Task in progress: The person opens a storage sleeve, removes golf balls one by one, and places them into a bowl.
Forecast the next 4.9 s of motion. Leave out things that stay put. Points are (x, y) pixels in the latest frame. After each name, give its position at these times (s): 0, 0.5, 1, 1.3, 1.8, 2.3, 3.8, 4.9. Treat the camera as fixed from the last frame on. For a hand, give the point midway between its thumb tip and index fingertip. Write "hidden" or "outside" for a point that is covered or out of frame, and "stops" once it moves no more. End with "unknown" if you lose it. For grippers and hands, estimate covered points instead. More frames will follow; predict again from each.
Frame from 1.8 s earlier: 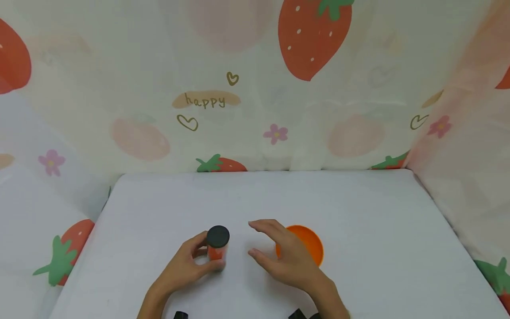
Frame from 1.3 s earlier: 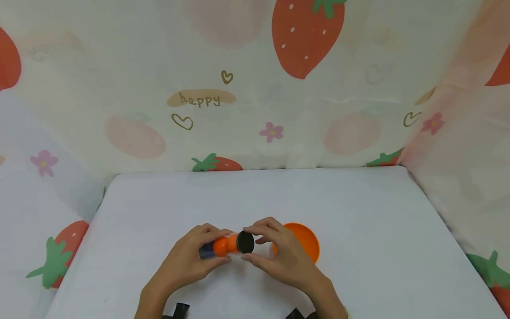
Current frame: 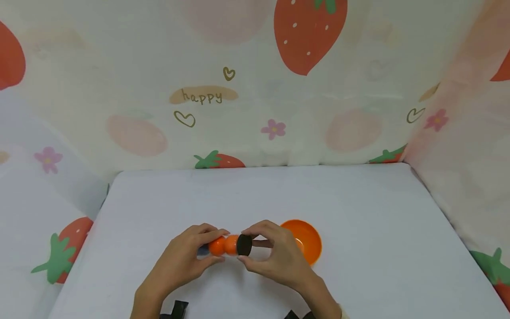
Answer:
clear plastic storage tube: (220, 246) (202, 236) (206, 237) (207, 235) (209, 236) (218, 236) stops
black round cap: (244, 245) (238, 245) (234, 260) (239, 262) stops
orange golf ball: (233, 245) (215, 231) (219, 231) (221, 231) (224, 231) (237, 235) (289, 234) (293, 239)
orange golf ball: (218, 246) (198, 237) (202, 237) (204, 236) (206, 236) (217, 237) stops
blue golf ball: (203, 249) (184, 243) (187, 243) (188, 242) (190, 241) (200, 233) (199, 246) (200, 244)
left hand: (225, 241) (209, 232) (212, 231) (213, 231) (213, 231) (224, 232) stops
right hand: (238, 243) (233, 242) (230, 254) (235, 255) (234, 241) (246, 228) (284, 229) (288, 233)

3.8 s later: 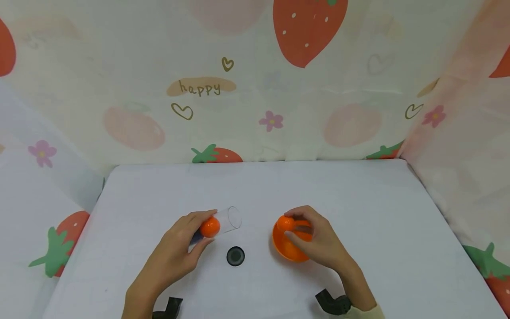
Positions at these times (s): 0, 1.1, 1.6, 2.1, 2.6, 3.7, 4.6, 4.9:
clear plastic storage tube: (215, 225) (216, 225) (219, 227) (225, 229) (228, 230) (229, 230) (226, 228) (225, 228)
orange golf ball: (285, 226) (289, 232) (292, 239) (294, 245) stops
orange golf ball: (210, 227) (212, 226) (216, 228) (222, 230) (223, 231) (255, 233) (293, 221) (297, 223)
blue golf ball: (196, 237) (197, 235) (201, 235) (205, 237) (207, 228) (235, 231) (207, 233) (206, 232)
left hand: (215, 222) (217, 222) (221, 224) (228, 227) (229, 228) (229, 228) (226, 224) (225, 224)
right hand: (280, 222) (285, 226) (281, 223) (268, 223) (254, 226) (252, 227) (287, 216) (290, 219)

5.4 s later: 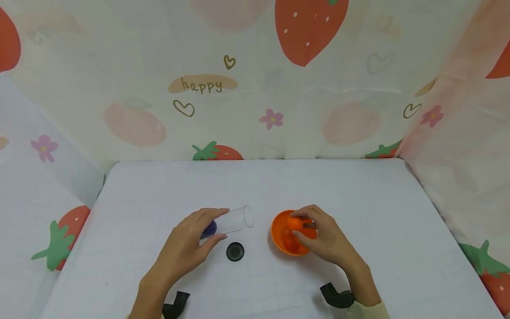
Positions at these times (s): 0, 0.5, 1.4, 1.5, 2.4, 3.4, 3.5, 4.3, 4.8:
orange golf ball: (296, 223) (284, 230) stops
blue golf ball: (209, 228) (210, 229) (209, 222) (209, 222) (212, 224) (258, 228) (261, 226) (287, 218) (297, 219)
right hand: (287, 221) (290, 216) (268, 219) (265, 219) (253, 223) (254, 222) (257, 220) (280, 215) (289, 217)

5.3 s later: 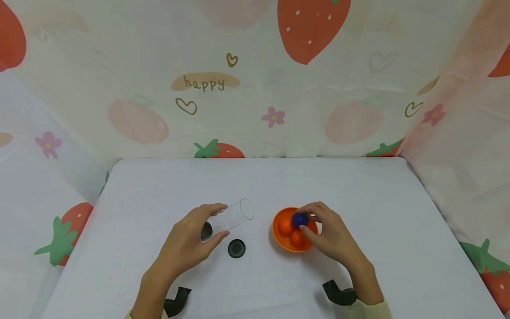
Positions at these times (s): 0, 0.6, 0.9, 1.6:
clear plastic storage tube: (226, 220) (216, 218) (211, 218) (210, 222)
left hand: (227, 216) (220, 213) (215, 213) (212, 217)
right hand: (294, 217) (304, 209) (308, 208) (309, 208)

